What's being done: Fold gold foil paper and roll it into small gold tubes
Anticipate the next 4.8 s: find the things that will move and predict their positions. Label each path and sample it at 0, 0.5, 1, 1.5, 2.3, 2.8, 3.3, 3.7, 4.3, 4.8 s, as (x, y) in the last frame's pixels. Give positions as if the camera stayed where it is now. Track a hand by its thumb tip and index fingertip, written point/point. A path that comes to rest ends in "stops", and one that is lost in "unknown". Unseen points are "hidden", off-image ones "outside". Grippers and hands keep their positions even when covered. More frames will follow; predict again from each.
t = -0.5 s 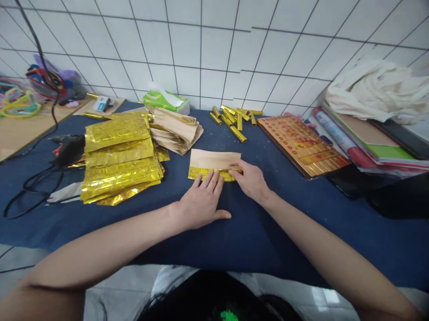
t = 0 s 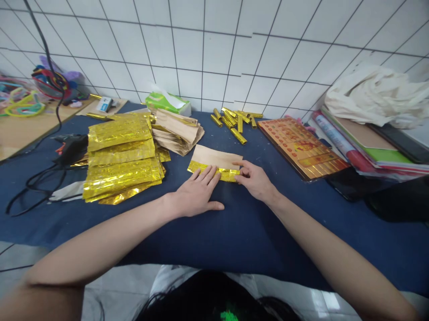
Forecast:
gold foil and tan paper sheet: (216, 165) (218, 166) (220, 167) (223, 168) (228, 171) (229, 180) (223, 182) (221, 189) (222, 187) (219, 190)
left hand: (224, 207)/(220, 175) (222, 200)/(217, 168) (216, 186)/(211, 160) (216, 179)/(214, 158) (221, 180)/(225, 165) (210, 179)/(229, 172) (219, 166)/(214, 174) (219, 172)/(212, 180) (220, 176)/(212, 178) (223, 176)/(217, 180)
right hand: (235, 177)/(230, 165) (233, 178)/(230, 172) (207, 222)/(214, 187) (202, 239)/(208, 199) (218, 215)/(209, 206) (237, 163)/(240, 167) (240, 161)/(241, 165) (235, 165)/(240, 177) (235, 169)/(231, 175) (232, 174)/(232, 181)

